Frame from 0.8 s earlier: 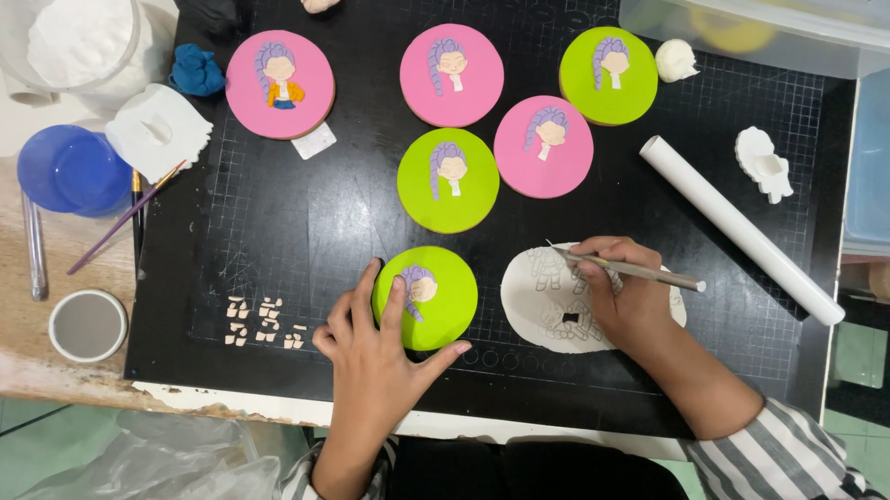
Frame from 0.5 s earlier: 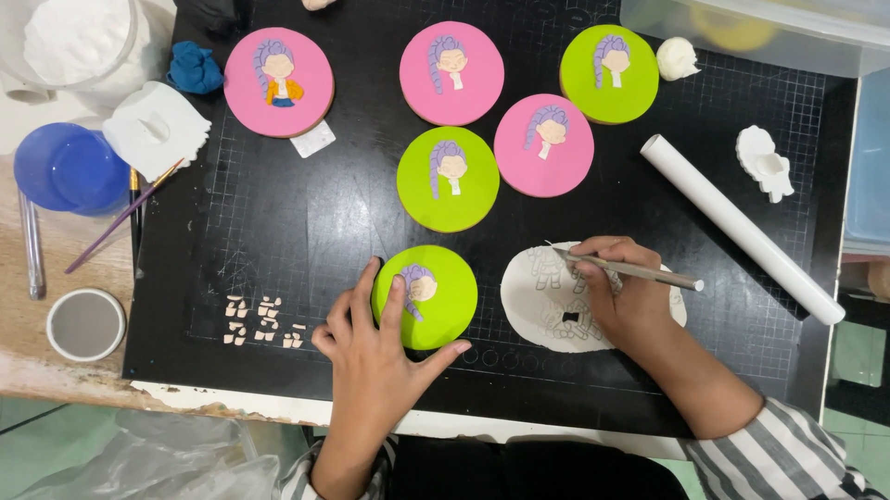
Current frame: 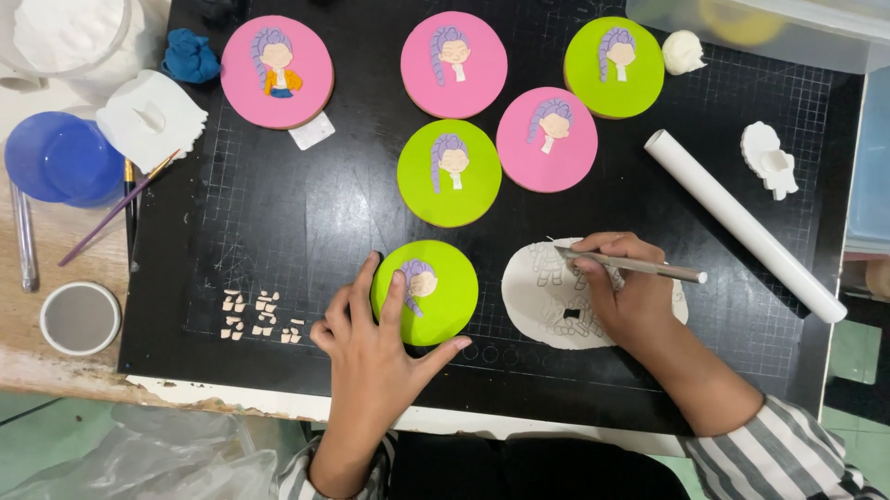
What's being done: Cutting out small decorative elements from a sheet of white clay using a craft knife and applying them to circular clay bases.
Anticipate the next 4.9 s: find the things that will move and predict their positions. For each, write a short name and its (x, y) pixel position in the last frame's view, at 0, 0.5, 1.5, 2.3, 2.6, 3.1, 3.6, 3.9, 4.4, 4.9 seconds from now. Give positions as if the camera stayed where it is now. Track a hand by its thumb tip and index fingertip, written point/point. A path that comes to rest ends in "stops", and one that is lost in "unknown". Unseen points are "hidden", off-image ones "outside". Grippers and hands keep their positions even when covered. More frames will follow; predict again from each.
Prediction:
silver craft knife: (631, 264) (630, 267) (631, 273) (640, 276) (643, 291) (635, 295) (633, 295) (634, 294) (639, 292) (643, 288)
right hand: (586, 262)/(611, 248) (585, 264)/(608, 254) (588, 268)/(608, 255) (591, 268)/(609, 259) (602, 284)/(625, 275) (594, 285)/(612, 279) (593, 283)/(612, 277) (594, 284)/(611, 278) (598, 281)/(614, 277) (602, 277)/(621, 271)

